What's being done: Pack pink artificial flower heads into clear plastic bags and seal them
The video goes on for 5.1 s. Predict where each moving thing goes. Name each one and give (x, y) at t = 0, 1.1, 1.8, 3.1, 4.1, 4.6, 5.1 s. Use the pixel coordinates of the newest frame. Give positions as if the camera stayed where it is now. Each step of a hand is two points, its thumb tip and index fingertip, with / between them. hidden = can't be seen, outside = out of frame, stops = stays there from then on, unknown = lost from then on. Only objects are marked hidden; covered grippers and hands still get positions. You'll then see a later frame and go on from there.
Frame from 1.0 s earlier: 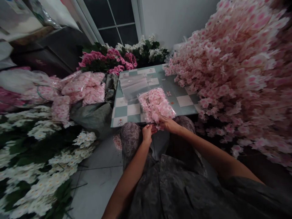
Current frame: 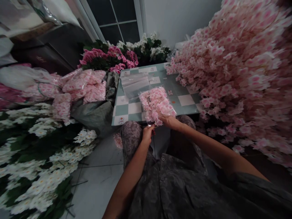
clear bag of pink flower heads: (156, 106) (155, 101) (150, 104) (148, 105) (150, 102) (151, 105) (151, 105)
left hand: (156, 124)/(154, 127) (155, 125)/(155, 128) (152, 128)/(151, 130) (156, 99)/(152, 93) (144, 109)/(144, 102) (146, 129)/(141, 127) (145, 129)/(144, 128)
right hand: (163, 121)/(159, 121) (155, 112)/(153, 111) (154, 122)/(152, 120) (156, 113)/(156, 106) (171, 101)/(167, 101) (172, 122)/(171, 123) (148, 129)/(145, 130)

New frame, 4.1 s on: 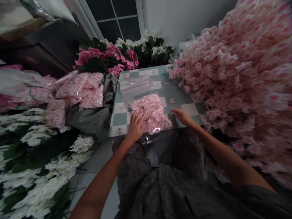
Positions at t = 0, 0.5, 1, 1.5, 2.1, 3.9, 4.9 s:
clear bag of pink flower heads: (151, 114) (153, 117) (152, 117) (152, 117) (151, 118) (161, 116) (161, 116)
left hand: (145, 123)/(145, 114) (146, 144)/(141, 140) (146, 144)/(145, 143) (145, 138)/(145, 142) (143, 139)/(143, 142) (137, 123)/(136, 116) (155, 145)/(157, 140)
right hand: (174, 113)/(170, 112) (175, 138)/(174, 138) (149, 144)/(146, 145) (146, 142)/(145, 144) (162, 148)/(160, 150) unknown

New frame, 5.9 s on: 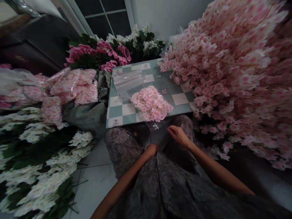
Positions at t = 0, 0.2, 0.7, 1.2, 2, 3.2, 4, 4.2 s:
clear bag of pink flower heads: (151, 105) (151, 105) (151, 105) (151, 105) (145, 102) stops
left hand: (158, 148)/(158, 147) (157, 151)/(159, 141) (119, 138)/(118, 134) (135, 128)/(130, 122) (146, 120)/(148, 111) (138, 123)/(140, 113) (141, 117)/(144, 116) (139, 115)/(140, 115)
right hand: (167, 130)/(166, 133) (167, 130)/(164, 130) (169, 134)/(165, 134) (169, 126)/(164, 126) (149, 119)/(145, 115) (172, 106)/(166, 100) (162, 103)/(162, 106) (161, 101)/(163, 104)

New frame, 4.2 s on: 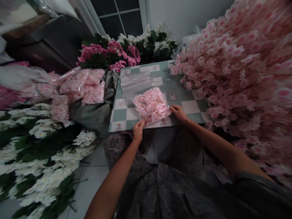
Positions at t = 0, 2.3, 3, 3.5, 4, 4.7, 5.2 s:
clear bag of pink flower heads: (151, 106) (148, 111) (148, 109) (148, 103) (148, 103) (147, 101) (153, 107)
left hand: (144, 121)/(145, 121) (135, 116)/(132, 113) (148, 106)/(143, 100) (150, 106)/(146, 100) (150, 107)/(145, 102) (143, 105)/(140, 100) (153, 120)/(155, 113)
right hand: (170, 108)/(171, 112) (168, 106)/(169, 105) (152, 106)/(152, 98) unknown

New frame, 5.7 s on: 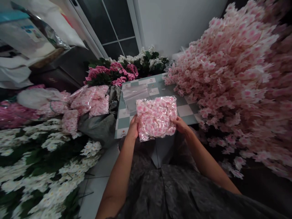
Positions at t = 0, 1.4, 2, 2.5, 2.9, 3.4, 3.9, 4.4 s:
clear bag of pink flower heads: (157, 117) (101, 88) (107, 152) stops
pink blossom garland: hidden hidden hidden hidden (250, 36) (237, 56) (214, 91) (148, 127)
left hand: (140, 115)/(142, 114) (98, 102)/(102, 102) (147, 125)/(146, 124) (161, 133)/(160, 134) (158, 136)/(157, 137) (158, 137)/(157, 137) (149, 114)/(160, 117) (133, 129)/(132, 132)
right hand: (170, 121)/(168, 118) (181, 114)/(179, 114) (254, 59)/(247, 60) (258, 53)/(251, 53) (238, 33)/(240, 40) unknown

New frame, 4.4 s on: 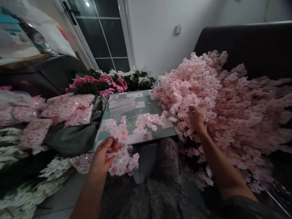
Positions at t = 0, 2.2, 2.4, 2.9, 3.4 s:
pink blossom garland: (130, 137) (118, 137) (123, 136) (139, 135) (140, 131)
left hand: (115, 138)/(114, 142) (94, 112)/(100, 108) (115, 112)/(119, 108) (111, 134)/(114, 139) (130, 137)/(131, 138)

